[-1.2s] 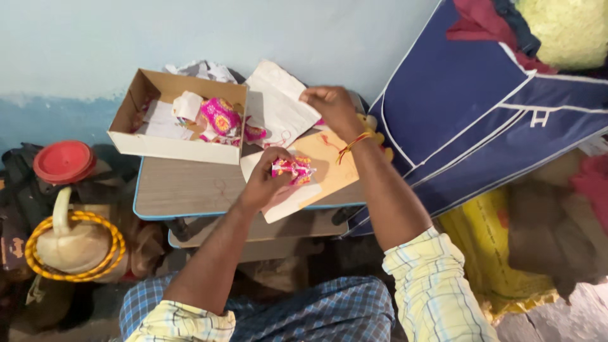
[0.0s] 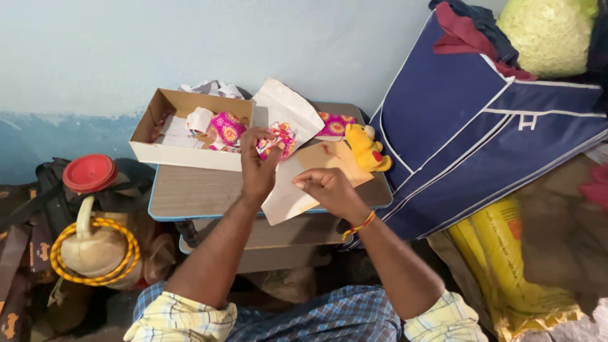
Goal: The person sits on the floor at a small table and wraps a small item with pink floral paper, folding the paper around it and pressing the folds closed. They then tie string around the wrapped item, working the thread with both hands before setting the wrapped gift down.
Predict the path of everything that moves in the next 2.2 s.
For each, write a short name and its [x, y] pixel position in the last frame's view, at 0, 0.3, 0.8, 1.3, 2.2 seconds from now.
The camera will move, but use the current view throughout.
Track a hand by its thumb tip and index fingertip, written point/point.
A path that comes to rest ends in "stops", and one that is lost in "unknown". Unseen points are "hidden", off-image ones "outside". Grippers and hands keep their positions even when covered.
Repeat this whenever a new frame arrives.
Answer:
small pink floral wrapped item: [276, 142] [298, 159] [305, 179] [292, 154] [315, 177]
thin red thread: [291, 181] [308, 149] [292, 149] stops
left hand: [278, 148]/[271, 140] [299, 167]/[295, 156] [304, 186]/[298, 174] [280, 151]/[275, 143] [304, 171]/[305, 164]
right hand: [298, 186]/[296, 185] [313, 155]/[310, 152] [304, 156]/[299, 154] [307, 168]/[302, 164] [308, 142]/[306, 141]

